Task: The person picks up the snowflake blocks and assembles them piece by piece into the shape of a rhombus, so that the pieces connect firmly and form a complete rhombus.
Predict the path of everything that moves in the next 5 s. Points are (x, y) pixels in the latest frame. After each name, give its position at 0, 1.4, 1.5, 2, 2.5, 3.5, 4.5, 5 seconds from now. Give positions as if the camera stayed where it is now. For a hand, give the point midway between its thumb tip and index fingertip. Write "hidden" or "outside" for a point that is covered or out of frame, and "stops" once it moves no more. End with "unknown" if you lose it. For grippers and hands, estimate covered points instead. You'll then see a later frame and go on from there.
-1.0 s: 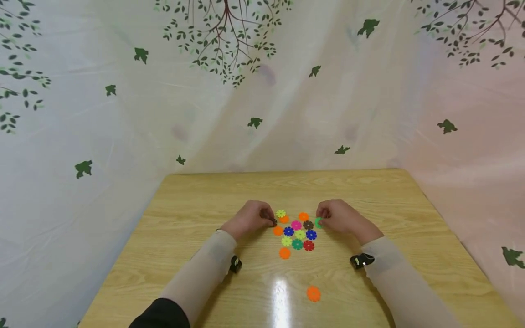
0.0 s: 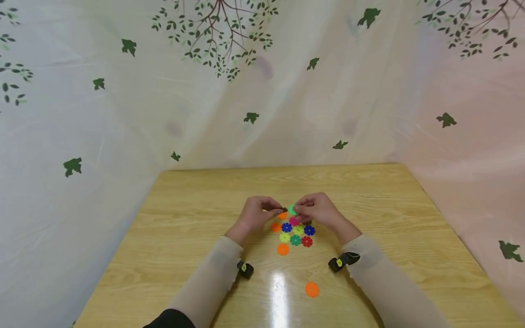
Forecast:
right hand: (295, 208) (297, 206) (302, 204) (303, 215) (306, 212) (297, 207) (296, 212) (295, 222)

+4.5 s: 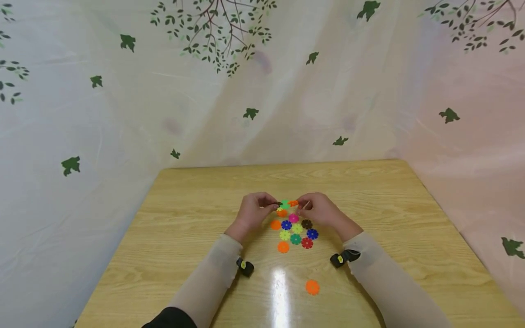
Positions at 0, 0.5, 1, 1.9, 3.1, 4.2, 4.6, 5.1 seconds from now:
brown snowflake block: (278, 203) (279, 203) (277, 200) (277, 200) (280, 204) (281, 230) (273, 232) (270, 231)
light green snowflake block: (285, 204) (285, 204) (283, 201) (283, 201) (285, 205) (286, 223) (279, 225) (276, 224)
orange snowflake block: (294, 203) (294, 203) (292, 199) (291, 200) (294, 204) (290, 215) (283, 218) (281, 217)
pink snowflake block: (294, 219) (296, 218) (301, 213) (300, 201) (303, 204) (294, 212) (288, 213) (286, 212)
right hand: (296, 209) (295, 218) (300, 213) (302, 198) (302, 200) (295, 206) (298, 208) (311, 217)

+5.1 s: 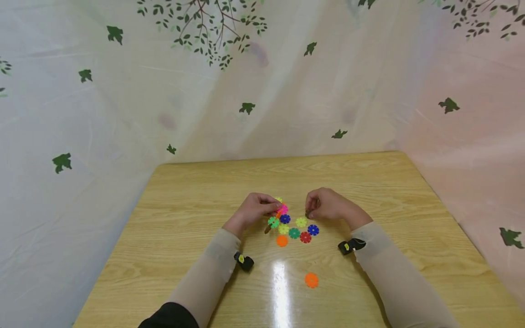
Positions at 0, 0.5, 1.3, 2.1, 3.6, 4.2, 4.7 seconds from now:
brown snowflake block: (309, 215) (291, 207) (290, 206) (290, 204) stops
yellow snowflake block: (301, 222) (301, 222) (301, 222) (301, 202) (293, 202) stops
blue snowflake block: (313, 230) (313, 230) (313, 230) (313, 230) (311, 230) (305, 211) (303, 198)
right hand: (309, 214) (293, 206) (294, 211) (304, 200) (310, 226) (307, 212) (305, 199)

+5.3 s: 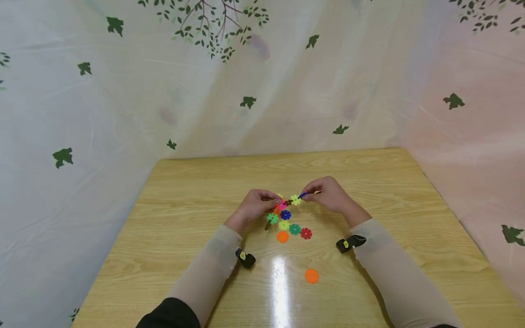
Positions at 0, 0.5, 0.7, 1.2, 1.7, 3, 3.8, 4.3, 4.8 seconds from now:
brown snowflake block: (267, 226) (270, 234) (268, 242) (268, 242) (282, 245) (272, 249) (281, 250) (311, 260) (311, 253)
light green snowflake block: (272, 219) (274, 226) (272, 233) (271, 232) (280, 233) (274, 239) (280, 239) (303, 251) (303, 245)
orange snowflake block: (277, 210) (276, 218) (273, 224) (272, 223) (278, 225) (275, 230) (279, 230) (297, 244) (296, 239)
pink snowflake block: (282, 205) (279, 211) (275, 216) (272, 216) (276, 217) (276, 222) (278, 222) (291, 236) (289, 233)
brown snowflake block: (289, 202) (286, 206) (282, 211) (277, 210) (279, 209) (281, 215) (284, 215) (291, 228) (288, 223)
yellow snowflake block: (295, 200) (293, 202) (289, 207) (284, 204) (283, 203) (288, 210) (289, 209) (291, 218) (286, 215)
blue snowflake block: (303, 195) (299, 197) (293, 201) (287, 198) (285, 195) (291, 203) (292, 203) (291, 211) (286, 208)
dark green snowflake block: (294, 230) (294, 230) (294, 230) (294, 230) (295, 224) (297, 197) (295, 197) (291, 205) (286, 202)
right hand: (304, 197) (301, 197) (297, 200) (295, 224) (297, 224) (298, 193) (296, 194) (295, 200) (305, 217)

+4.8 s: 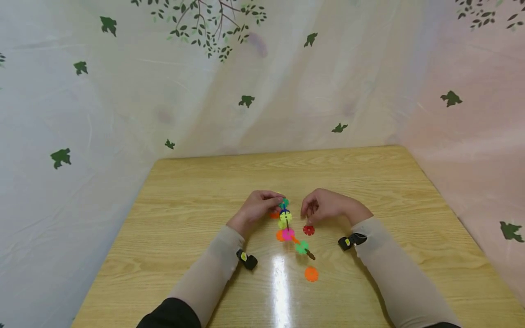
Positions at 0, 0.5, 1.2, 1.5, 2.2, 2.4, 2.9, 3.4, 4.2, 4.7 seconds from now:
brown snowflake block: (310, 255) (319, 244) (326, 241) (326, 241) (327, 242) (327, 242) (323, 243) (312, 242) (319, 240) (323, 239)
light green snowflake block: (302, 247) (310, 239) (316, 238) (316, 237) (317, 237) (317, 238) (313, 239) (302, 238) (310, 236) (314, 235)
orange snowflake block: (295, 241) (302, 233) (307, 233) (307, 232) (308, 232) (308, 233) (304, 234) (295, 232) (301, 231) (305, 231)
pink snowflake block: (288, 234) (293, 230) (298, 230) (298, 229) (299, 229) (300, 230) (296, 231) (287, 228) (293, 228) (296, 228)
red snowflake block: (308, 230) (306, 214) (302, 206) (296, 199) (291, 202) (291, 203) (289, 202) (282, 200) (285, 200) (288, 201)
blue snowflake block: (285, 216) (285, 216) (285, 216) (285, 216) (285, 216) (285, 216) (286, 216) (288, 216) (308, 209) (301, 201)
left hand: (285, 199) (281, 197) (282, 199) (282, 198) (283, 198) (283, 199) (282, 198) (274, 195) (278, 197) (279, 198)
right hand: (304, 219) (307, 214) (304, 206) (299, 201) (295, 205) (295, 207) (292, 207) (292, 218) (307, 209) (303, 199)

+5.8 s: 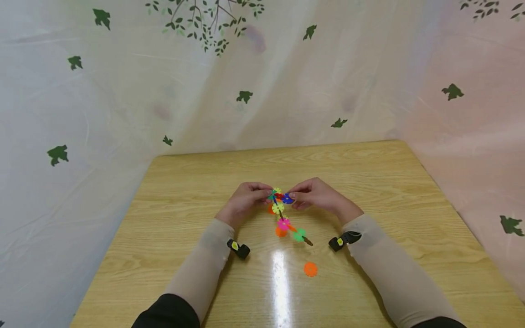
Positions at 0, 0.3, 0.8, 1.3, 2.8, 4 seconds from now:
brown snowflake block: (308, 241) (303, 238) (310, 239) (313, 237) (317, 225) (304, 230)
light green snowflake block: (300, 235) (295, 231) (301, 234) (305, 232) (308, 222) (296, 224)
orange snowflake block: (292, 229) (288, 225) (294, 228) (297, 227) (300, 218) (288, 220)
dark green snowflake block: (273, 196) (267, 192) (273, 195) (274, 196) (273, 191) (264, 190)
blue snowflake block: (288, 199) (282, 195) (287, 197) (289, 197) (287, 192) (279, 191)
yellow snowflake block: (283, 218) (283, 218) (283, 218) (301, 207) (295, 191) (288, 191)
left hand: (273, 192) (268, 189) (272, 192) (273, 192) (272, 189) (264, 186)
right hand: (290, 196) (290, 207) (305, 201) (303, 207) (296, 192) (293, 197)

